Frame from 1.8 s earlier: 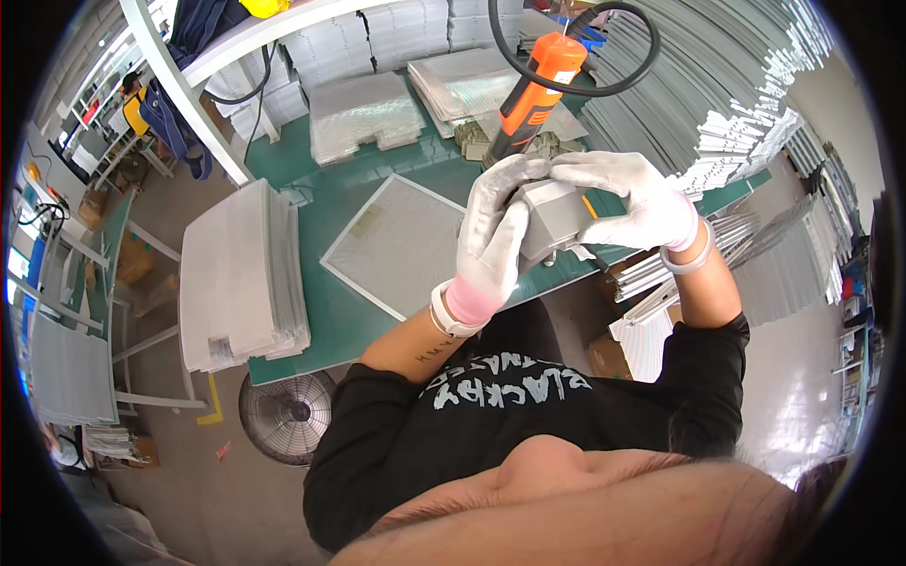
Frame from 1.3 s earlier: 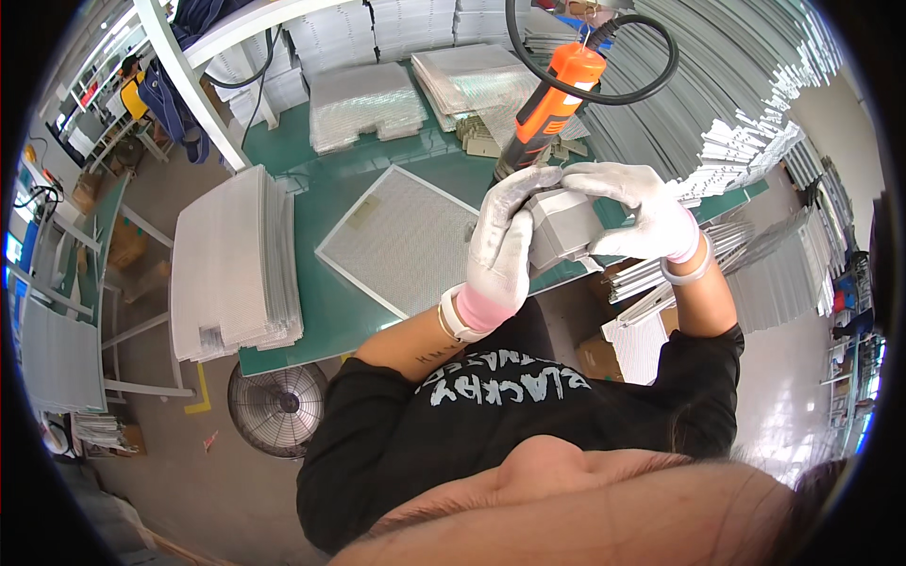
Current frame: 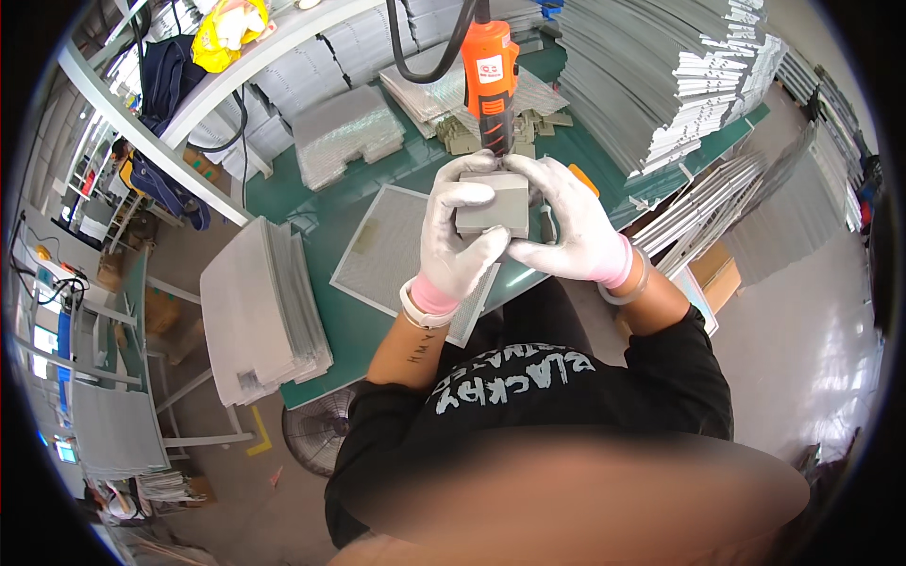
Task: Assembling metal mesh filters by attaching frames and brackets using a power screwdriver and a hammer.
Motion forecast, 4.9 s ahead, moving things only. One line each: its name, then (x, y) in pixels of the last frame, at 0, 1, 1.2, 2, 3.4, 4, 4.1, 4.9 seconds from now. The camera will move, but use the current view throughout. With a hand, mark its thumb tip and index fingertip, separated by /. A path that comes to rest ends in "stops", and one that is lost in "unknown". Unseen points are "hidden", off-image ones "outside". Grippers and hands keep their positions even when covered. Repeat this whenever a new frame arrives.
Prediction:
orange power screwdriver with gray screw feeder: (493, 167) (503, 134) (516, 133) (498, 84) (559, 93) (457, 92) (438, 92) (479, 88)
framed metal mesh filter: (403, 258) (403, 258) (415, 253) (393, 237) (382, 217) stops
left hand: (503, 238)/(487, 193) (410, 299)/(415, 222) (453, 343)/(483, 314) (502, 259)/(480, 246) (510, 188)/(497, 151) (515, 201)/(491, 176) (510, 192)/(486, 180) (512, 197)/(487, 186)
right hand: (514, 249)/(511, 157) outside outside outside outside outside outside outside

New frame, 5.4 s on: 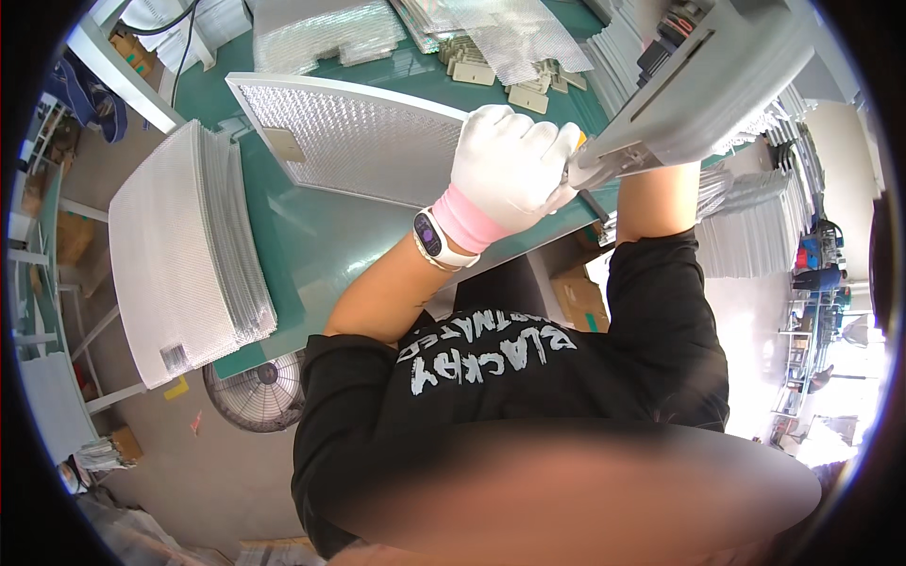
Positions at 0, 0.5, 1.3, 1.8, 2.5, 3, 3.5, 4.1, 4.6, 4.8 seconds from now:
orange power screwdriver with gray screw feeder: (715, 71) (725, 67) (711, 77) (717, 68) (712, 78) (727, 86) (717, 81) (701, 61) (648, 77) (656, 82)
framed metal mesh filter: (375, 141) (371, 146) (376, 145) (371, 150) (373, 146) (372, 154) (369, 157) (376, 150) (430, 175) (430, 175)
left hand: (569, 163)/(559, 151) (572, 173)/(563, 144) (580, 172)/(560, 149) (575, 178)/(565, 148) (579, 183)/(576, 140) (579, 193)/(574, 156) (576, 180)/(566, 158) (583, 182)/(566, 155) (586, 208)/(614, 133) (602, 202)/(641, 171)

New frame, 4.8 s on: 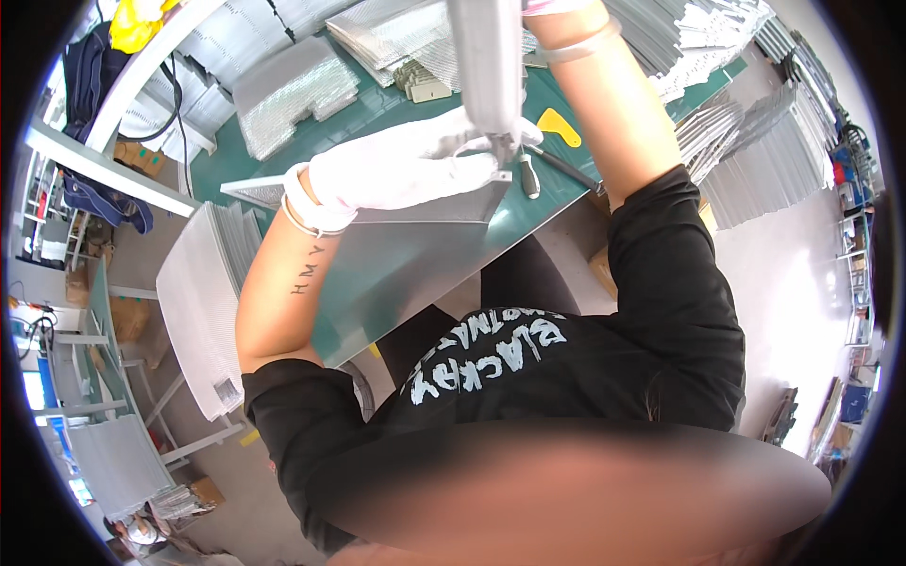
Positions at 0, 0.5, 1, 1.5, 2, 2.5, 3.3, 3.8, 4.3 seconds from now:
orange power screwdriver with gray screw feeder: (490, 42) (408, 12) outside outside outside outside outside (384, 17) hidden
small gray-handled screwdriver: (528, 174) (528, 174) (528, 174) (536, 181) (498, 159) (493, 161) (488, 154) (483, 138) (550, 143)
left hand: (490, 176)/(538, 131) (466, 177)/(515, 136) (458, 106)/(467, 106) (425, 81)/(486, 87) (396, 82)/(472, 86) (411, 84)/(473, 72) (420, 96)/(462, 75) (431, 99)/(464, 68) (453, 32)/(480, 27)
right hand: outside outside (489, 13)/outside (536, 206)/(525, 189) (496, 187)/(490, 177) (489, 193)/(483, 183) (485, 187)/(478, 177) (478, 172)/(470, 164) (540, 161)/(549, 126)

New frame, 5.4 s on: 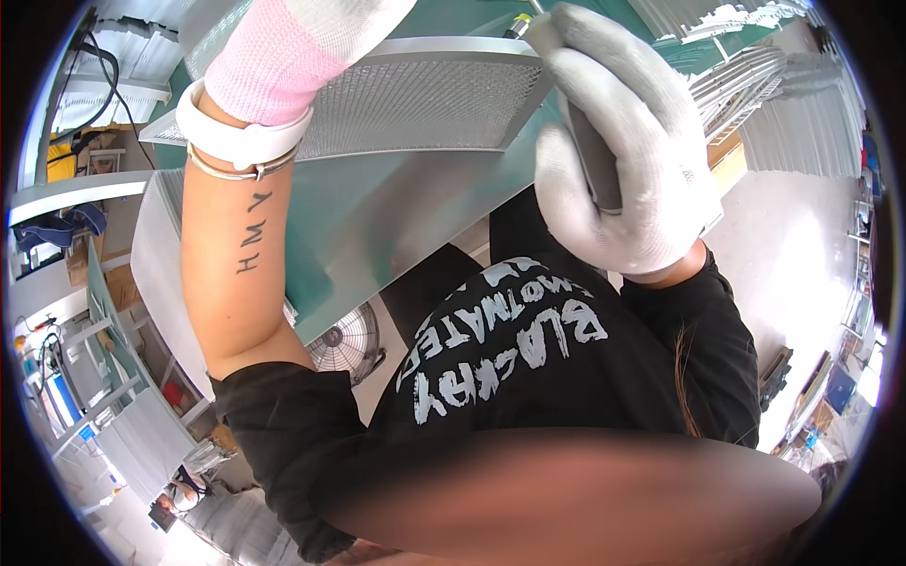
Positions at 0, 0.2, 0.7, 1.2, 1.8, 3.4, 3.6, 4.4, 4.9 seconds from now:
orange power screwdriver with gray screw feeder: hidden hidden hidden outside hidden hidden (210, 236) hidden outside
framed metal mesh filter: (382, 102) (382, 102) (382, 102) (382, 102) (298, 120) hidden hidden (363, 216) (433, 349)
small gray-handled screwdriver: (583, 127) (615, 143) (615, 30) outside outside outside outside outside hidden
right hand: (585, 113)/(573, 14) (588, 103)/(583, 10) (606, 41)/outside unknown

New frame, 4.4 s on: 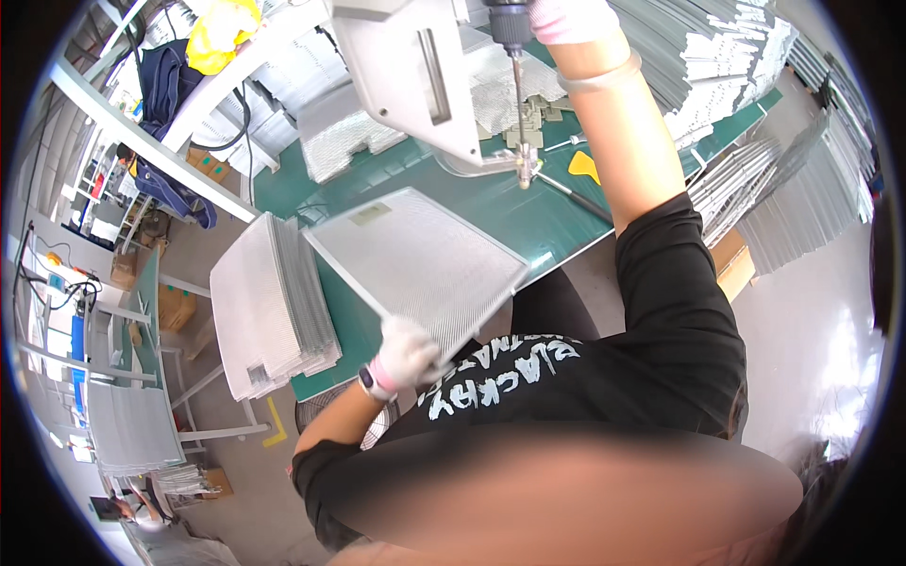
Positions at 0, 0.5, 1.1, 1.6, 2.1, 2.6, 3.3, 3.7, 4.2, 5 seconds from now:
orange power screwdriver with gray screw feeder: (439, 50) (424, 133) (460, 139) (465, 137) (472, 146) (475, 146) (456, 141) (453, 139) (457, 141) (468, 129)
framed metal mesh filter: (418, 269) (450, 304) stops
left hand: (437, 365)/(429, 356) (392, 215)/(377, 175) (375, 194)/(392, 153) (385, 187)/(386, 144) (407, 197)/(421, 166) (414, 197)/(406, 167) (379, 168)/(382, 140) (385, 182)/(379, 149) (387, 167)/(389, 140) (447, 150)/(385, 81)
right hand: outside (441, 66)/(425, 46) (497, 53)/(488, 74) (508, 87)/(485, 68) (514, 98)/(493, 69) (521, 80)/(503, 44) (504, 103)/(484, 93) (519, 79)/(500, 89) (507, 92)/(490, 107) (497, 82)/(492, 46)

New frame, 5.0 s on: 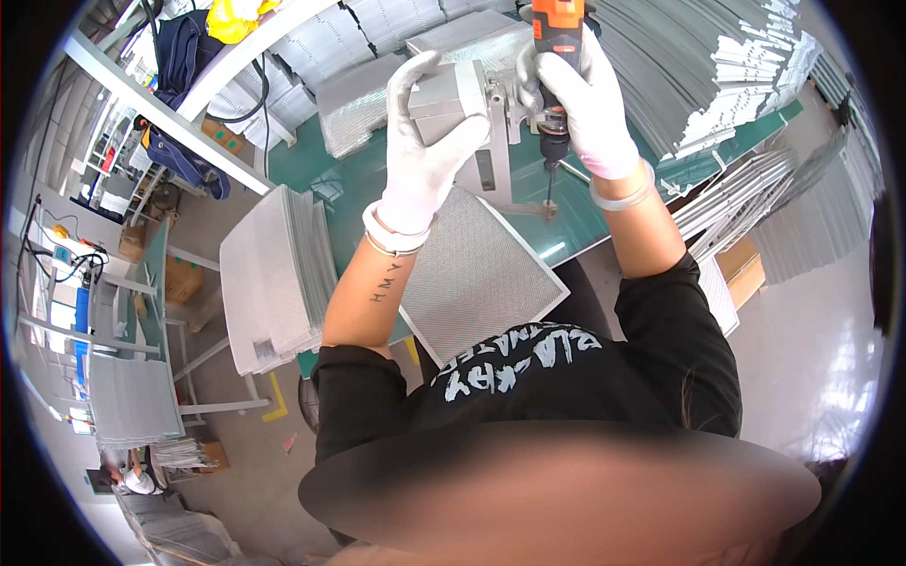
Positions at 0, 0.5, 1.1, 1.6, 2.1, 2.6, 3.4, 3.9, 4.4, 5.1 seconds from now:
orange power screwdriver with gray screw feeder: (503, 106) (501, 120) (504, 128) (486, 126) (501, 126) (500, 120) (525, 82) (596, 79) (427, 175) (479, 210)
framed metal mesh filter: (470, 276) (470, 276) (470, 276) (470, 276) (470, 276) (470, 276) (467, 277) (485, 283) (512, 321) (564, 335)
left hand: (479, 126)/(419, 52) (482, 129)/(421, 69) (480, 147)/(430, 101) (459, 134)/(404, 78) (452, 128)/(423, 84) (443, 120)/(424, 76) (432, 234)/(406, 217) (468, 237)/(448, 235) (501, 308)/(493, 284) (519, 331)/(516, 307)
right hand: (535, 62)/(531, 27) (515, 119)/(519, 66) (525, 80)/(530, 54) (507, 109)/(510, 70) (520, 89)/(520, 48) (527, 82)/(527, 48) outside outside (474, 92)/(473, 75) (499, 184)/(465, 150)

